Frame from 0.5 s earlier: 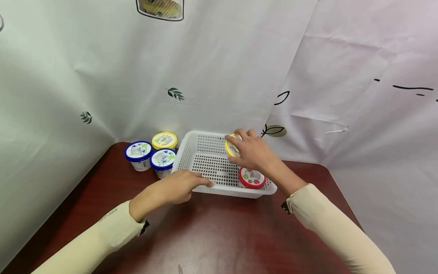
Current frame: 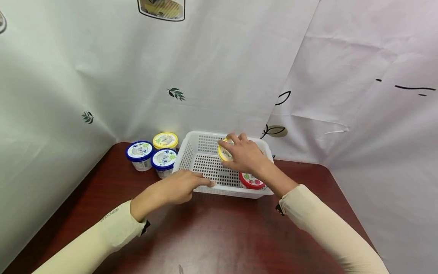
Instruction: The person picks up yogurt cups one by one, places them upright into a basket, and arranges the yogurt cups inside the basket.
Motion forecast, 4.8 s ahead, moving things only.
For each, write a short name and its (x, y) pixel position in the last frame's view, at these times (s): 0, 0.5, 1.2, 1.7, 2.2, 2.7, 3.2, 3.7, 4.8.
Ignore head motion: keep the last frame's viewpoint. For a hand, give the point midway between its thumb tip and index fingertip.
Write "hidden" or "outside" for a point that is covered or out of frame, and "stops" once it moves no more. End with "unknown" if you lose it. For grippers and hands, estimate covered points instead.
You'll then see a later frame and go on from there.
yogurt cup with yellow lid: (228, 152) (222, 161) (221, 168) (223, 171) stops
left hand: (198, 188) (197, 189) (198, 189) (197, 189) (197, 189) (198, 189) (201, 188) (203, 184) (169, 158)
right hand: (216, 152) (209, 162) (208, 172) (209, 174) (208, 175) (208, 174) (209, 171) (214, 165) (251, 182)

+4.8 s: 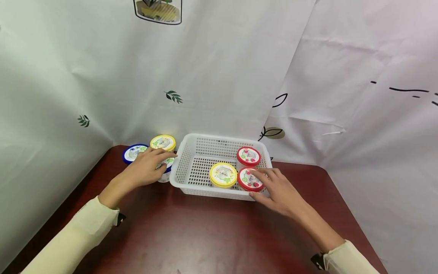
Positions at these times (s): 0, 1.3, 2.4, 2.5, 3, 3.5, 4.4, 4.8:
yogurt cup with blue lid: (164, 167) (164, 167) (164, 166) (163, 166) (163, 168) (163, 171) (159, 170) (151, 165)
left hand: (166, 161) (163, 169) (167, 166) (167, 166) (167, 168) (168, 172) (162, 171) (152, 163)
right hand: (249, 184) (262, 203) stops

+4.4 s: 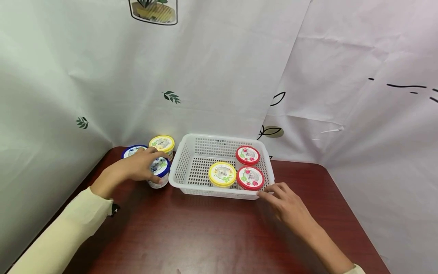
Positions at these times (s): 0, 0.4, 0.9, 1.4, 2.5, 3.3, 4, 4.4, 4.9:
yogurt cup with blue lid: (158, 170) (150, 165) (153, 154) (160, 151) (188, 161) (193, 169) (195, 172) stops
left hand: (161, 171) (151, 163) (154, 152) (161, 148) (190, 159) (197, 168) (200, 174) stops

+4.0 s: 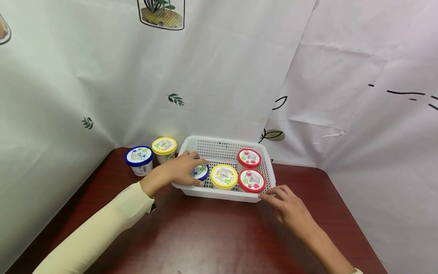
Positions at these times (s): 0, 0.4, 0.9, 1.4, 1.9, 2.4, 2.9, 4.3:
left hand: (202, 175) (203, 178) (203, 178) (205, 176) (205, 176) (205, 173) (200, 167) (169, 152)

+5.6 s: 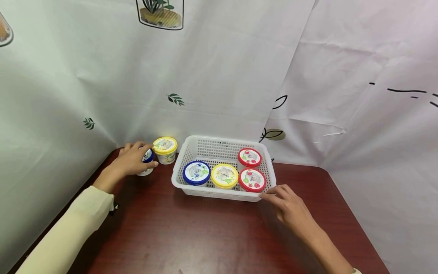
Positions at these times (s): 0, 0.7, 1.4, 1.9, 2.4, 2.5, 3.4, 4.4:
yogurt cup with blue lid: (142, 161) (143, 160) (143, 160) (142, 158) (149, 149) (151, 148) (165, 141) (182, 140)
left hand: (149, 155) (147, 154) (146, 154) (146, 151) (154, 144) (155, 143) (169, 136) (188, 136)

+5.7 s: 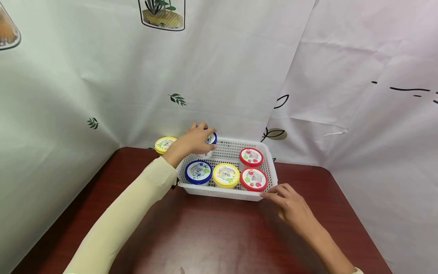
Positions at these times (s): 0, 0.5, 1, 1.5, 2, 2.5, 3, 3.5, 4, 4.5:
yogurt cup with blue lid: (206, 143) (210, 146) (214, 148) (215, 150) (219, 152) (222, 153) (225, 154) stops
left hand: (213, 138) (218, 142) (221, 146) (223, 148) (226, 150) (229, 151) (232, 151) (233, 156) (234, 156) (234, 153)

